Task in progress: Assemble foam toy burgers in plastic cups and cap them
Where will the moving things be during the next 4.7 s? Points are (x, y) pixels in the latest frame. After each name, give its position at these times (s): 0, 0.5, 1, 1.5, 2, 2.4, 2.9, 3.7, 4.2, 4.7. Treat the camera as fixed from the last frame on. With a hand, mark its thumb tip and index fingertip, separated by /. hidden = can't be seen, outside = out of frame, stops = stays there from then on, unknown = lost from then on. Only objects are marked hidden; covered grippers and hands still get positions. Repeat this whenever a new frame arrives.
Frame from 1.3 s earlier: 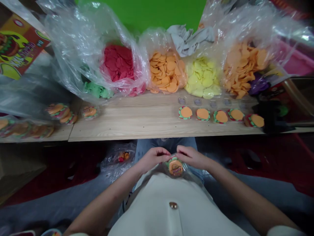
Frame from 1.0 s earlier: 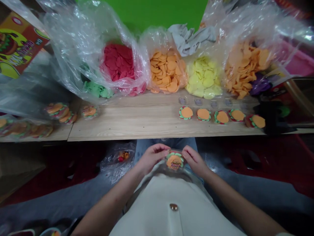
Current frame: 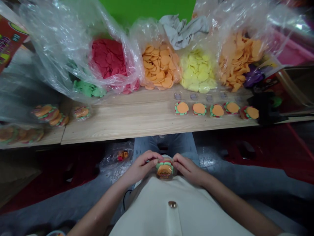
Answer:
foam toy burger in clear cup: (165, 170) (161, 169) (162, 167) (165, 138) (168, 132) (181, 115) (187, 112) (171, 111) (173, 111) (158, 111)
left hand: (159, 160)/(163, 159) (163, 161)/(165, 160) (160, 165)/(164, 165) (160, 128)/(162, 129) (162, 123)/(163, 126) (182, 117)/(183, 113) (193, 110)/(188, 107) (178, 111)/(175, 108) (174, 112)/(172, 104) (156, 112)/(154, 107)
right hand: (174, 163)/(176, 167) (170, 164)/(172, 167) (168, 169)/(169, 170) (176, 136)/(175, 143) (175, 137)/(176, 139) (187, 127)/(186, 128) (236, 119)/(233, 119) (285, 122)/(279, 124) (187, 121)/(195, 102) (182, 125)/(181, 119)

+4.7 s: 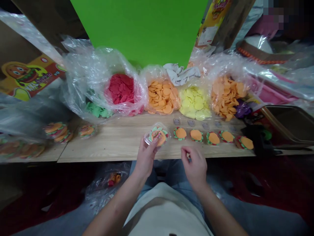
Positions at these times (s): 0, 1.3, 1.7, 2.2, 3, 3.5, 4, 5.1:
foam toy burger in clear cup: (158, 136) (77, 128) stops
foam toy burger in clear cup: (180, 134) (180, 134) (179, 131) (156, 149) (157, 146) (158, 143) (158, 181) (165, 197)
clear plastic lid with printed label: (177, 121) (177, 121) (174, 119) (162, 134) (158, 144) (159, 142) (160, 182) (166, 199)
left hand: (156, 139)/(155, 133) (114, 140)/(112, 140) (173, 134)/(173, 135) (148, 148)/(147, 149) (155, 150)/(151, 147) (149, 143)/(151, 145) (152, 170)/(155, 170) (161, 179)/(159, 181)
right hand: (179, 151)/(178, 145) (185, 127)/(184, 127) (180, 116)/(179, 115) (167, 134)/(162, 130) (165, 149)/(159, 139) (165, 158)/(158, 149) (163, 167)/(166, 173) (156, 178)/(165, 184)

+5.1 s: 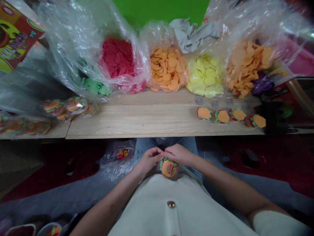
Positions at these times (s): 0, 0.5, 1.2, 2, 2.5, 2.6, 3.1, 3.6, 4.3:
foam toy burger in clear cup: (170, 168) (171, 163) (170, 157) (162, 166) (165, 168) (166, 169) (174, 173) (174, 173) (176, 183)
clear plastic lid with printed label: (171, 170) (173, 165) (171, 159) (161, 168) (164, 170) (166, 171) (173, 175) (174, 176) (176, 185)
left hand: (166, 154)/(164, 155) (166, 158)/(164, 158) (169, 150)/(170, 150) (166, 152)/(166, 153) (162, 157)/(163, 156) (164, 158)/(164, 154) (172, 161)/(174, 160) (174, 161)/(174, 160) (180, 174)/(180, 174)
right hand: (161, 153)/(169, 158) (173, 149)/(178, 157) (176, 145)/(180, 153) (166, 155)/(170, 159) (167, 159)/(173, 161) (167, 159)/(174, 163) (177, 165)/(180, 167) (181, 167)/(183, 168) (184, 179)/(188, 182)

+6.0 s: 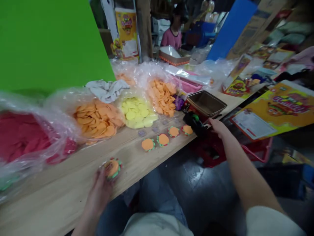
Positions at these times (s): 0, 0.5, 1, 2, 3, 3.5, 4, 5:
foam toy burger in clear cup: (112, 168) (117, 169) (110, 173) (95, 184) hidden outside outside outside
foam toy burger in clear cup: (148, 145) (148, 145) (148, 145) (148, 145) (148, 145) (148, 145) (148, 145) (119, 180)
clear plastic lid with printed label: (111, 167) (116, 168) (108, 172) (92, 184) hidden hidden outside outside
clear plastic lid with printed label: (142, 132) (142, 132) (142, 132) (142, 132) (142, 132) (142, 132) (142, 132) (122, 176)
left hand: (109, 167)/(112, 161) (118, 174)/(112, 165) (105, 175)/(109, 166) (73, 205)/(73, 191) unknown

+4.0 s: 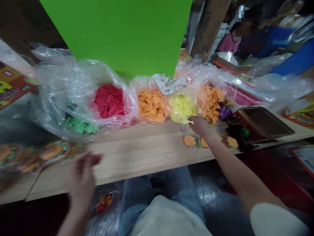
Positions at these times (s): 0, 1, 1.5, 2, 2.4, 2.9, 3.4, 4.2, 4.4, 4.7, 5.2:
foam toy burger in clear cup: (190, 141) (165, 158) (164, 157) (164, 156) (165, 156) (164, 156) (167, 200) (175, 214) (171, 224) (170, 224) (163, 223)
clear plastic lid with printed label: (184, 129) (166, 156) (165, 154) (164, 154) (165, 154) (165, 154) (167, 202) (176, 215) (171, 227) (170, 228) (163, 226)
left hand: (111, 159)/(110, 156) (159, 158)/(158, 158) (156, 155)/(157, 159) (165, 163)/(156, 155) (161, 160)/(158, 154) (157, 157)/(157, 157) (158, 189)/(158, 191) (164, 208)/(165, 210) (166, 208)/(166, 210) (161, 210)/(161, 215) (158, 205)/(160, 209)
right hand: (188, 125)/(187, 123) (173, 173)/(165, 163) (170, 170)/(171, 152) (170, 163)/(168, 151) (170, 166)/(167, 153) (171, 169)/(166, 157) (171, 186)/(175, 192) (174, 197)/(177, 203) (169, 206)/(174, 208) (176, 207)/(179, 215) (166, 202)/(170, 209)

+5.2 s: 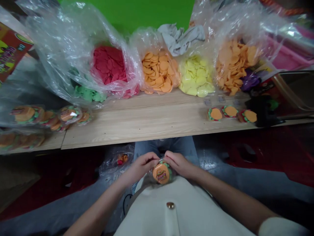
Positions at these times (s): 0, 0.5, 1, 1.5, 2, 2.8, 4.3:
foam toy burger in clear cup: (162, 173) (166, 170) (165, 171) (165, 162) (164, 166) (165, 161) (169, 172)
clear plastic lid with printed label: (161, 175) (166, 172) (164, 175) (165, 165) (164, 168) (165, 162) (169, 175)
left hand: (158, 161)/(160, 164) (162, 157)/(163, 158) (157, 162)/(156, 163) (167, 170)/(165, 154) (161, 159)/(162, 156) (155, 153)/(154, 155) (167, 161)/(167, 161)
right hand: (165, 160)/(169, 165) (170, 155)/(173, 159) (172, 165)/(175, 169) (167, 156)/(170, 159) (173, 161)/(175, 166) (172, 153)/(173, 160) (177, 166)/(181, 171)

